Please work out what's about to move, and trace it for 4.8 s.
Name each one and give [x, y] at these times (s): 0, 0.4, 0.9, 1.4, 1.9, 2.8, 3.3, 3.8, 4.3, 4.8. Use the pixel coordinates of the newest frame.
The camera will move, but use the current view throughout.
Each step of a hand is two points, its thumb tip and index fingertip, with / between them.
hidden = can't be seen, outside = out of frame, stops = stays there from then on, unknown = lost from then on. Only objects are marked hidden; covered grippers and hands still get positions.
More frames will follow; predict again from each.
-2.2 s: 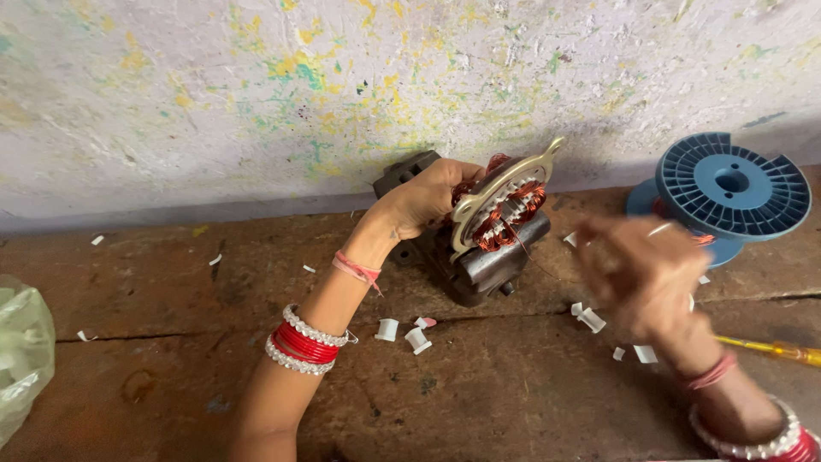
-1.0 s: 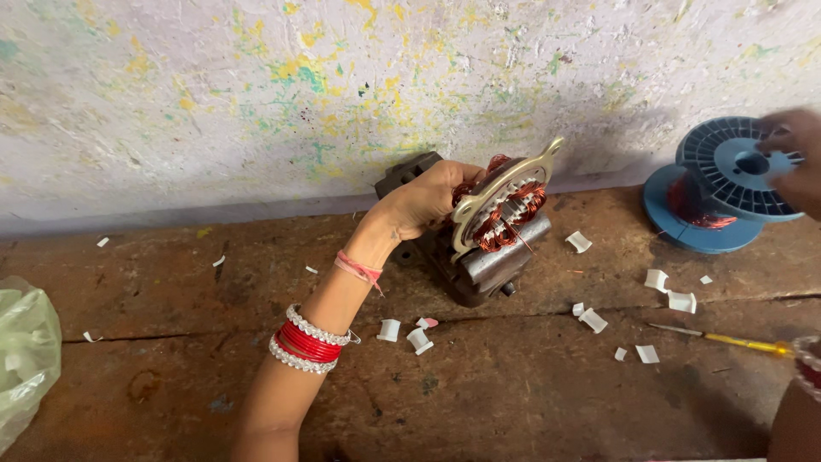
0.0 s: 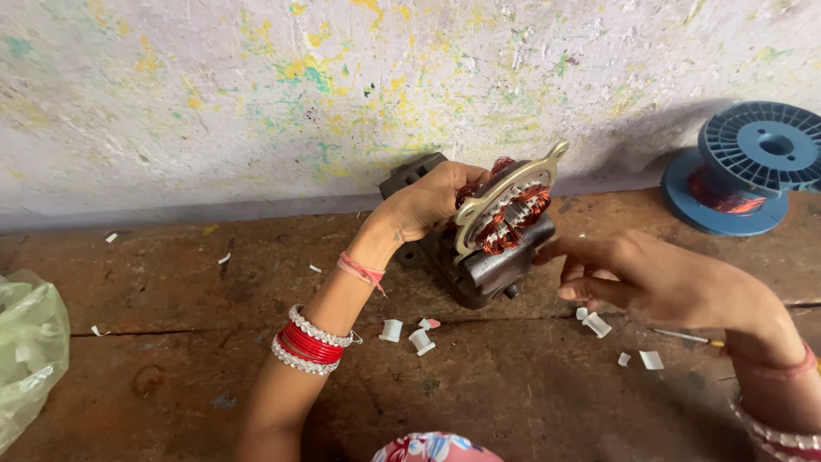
thin copper wire strand: [523, 239] [526, 242] [523, 256] [535, 223] [524, 229] [505, 238] stops
left hand: [495, 222]/[505, 206] [491, 222]/[499, 208] [492, 227]/[499, 208] [479, 207]/[476, 201] [476, 202]/[501, 195] [484, 223]/[508, 203] [476, 213]/[500, 200] [472, 208]/[480, 202] [458, 209]/[476, 198] [464, 205]/[481, 201]
right hand: [567, 287]/[534, 256] [560, 273]/[547, 248] [564, 324]/[547, 301] [550, 230]/[553, 213] [517, 200]/[548, 218] [510, 251]/[510, 235] [513, 242]/[521, 233] stops

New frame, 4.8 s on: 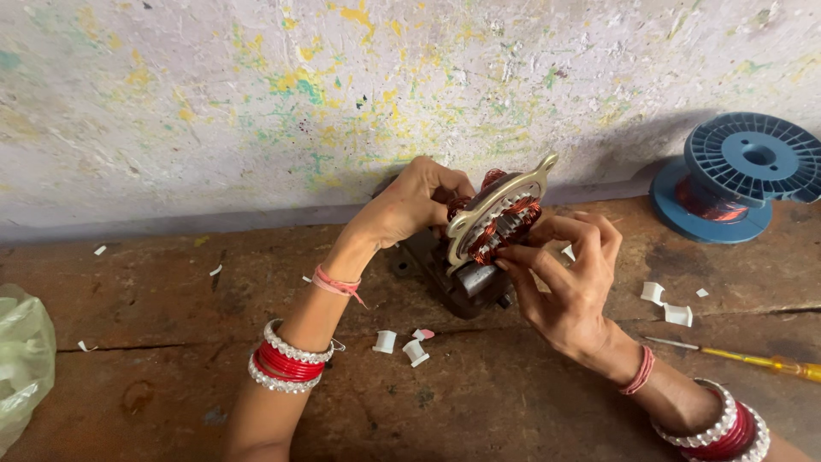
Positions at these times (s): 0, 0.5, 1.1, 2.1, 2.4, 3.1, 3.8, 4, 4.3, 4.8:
thin copper wire strand: [496, 255] [495, 254] [496, 257] [499, 255] [500, 256] [496, 253] [501, 250] [501, 250] [513, 252] [496, 262]
left hand: [453, 221]/[469, 217] [459, 229]/[473, 223] [462, 224]/[475, 220] [484, 228]/[485, 221] [486, 233]/[477, 224] [482, 225]/[495, 216] [480, 233]/[495, 217] [481, 239]/[495, 219] [478, 235]/[495, 216] [473, 231]/[489, 216]
right hand: [500, 259]/[509, 249] [502, 258]/[504, 252] [503, 262]/[505, 255] [505, 267]/[508, 258] [507, 275]/[508, 264] [518, 264]/[500, 259] [543, 263]/[510, 248] [531, 262]/[509, 248] [530, 253]/[537, 247] [512, 271]/[505, 254]

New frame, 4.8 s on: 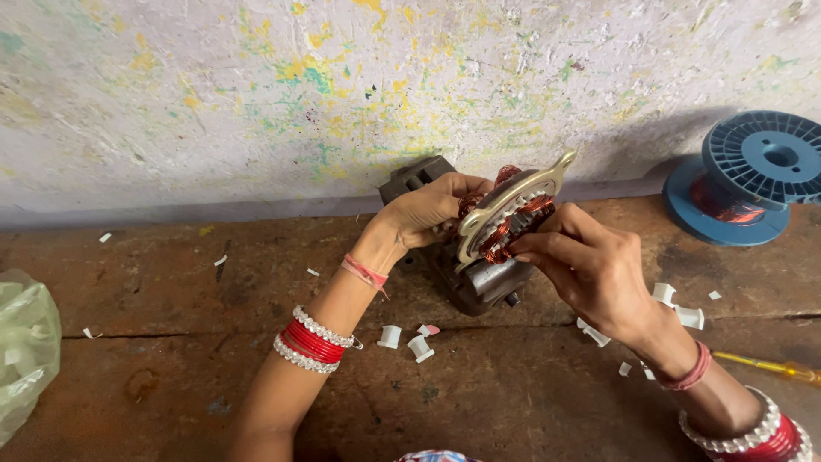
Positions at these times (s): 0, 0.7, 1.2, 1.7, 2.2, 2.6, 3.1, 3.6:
thin copper wire strand: [509, 252] [511, 243] [507, 244] [511, 243] [505, 248] [502, 248] [513, 242] [536, 259]
left hand: [485, 221]/[501, 206] [473, 216]/[486, 210] [467, 222]/[472, 216] [473, 220]/[471, 216] [473, 222]/[480, 217] [472, 230]/[506, 205] [466, 220]/[482, 214] [461, 227]/[479, 217]
right hand: [525, 261]/[519, 243] [518, 252]/[521, 232] [514, 255]/[515, 235] [525, 256]/[514, 238] [532, 263]/[512, 244] [533, 266]/[508, 246] [534, 258]/[520, 241] [592, 307]/[566, 279]

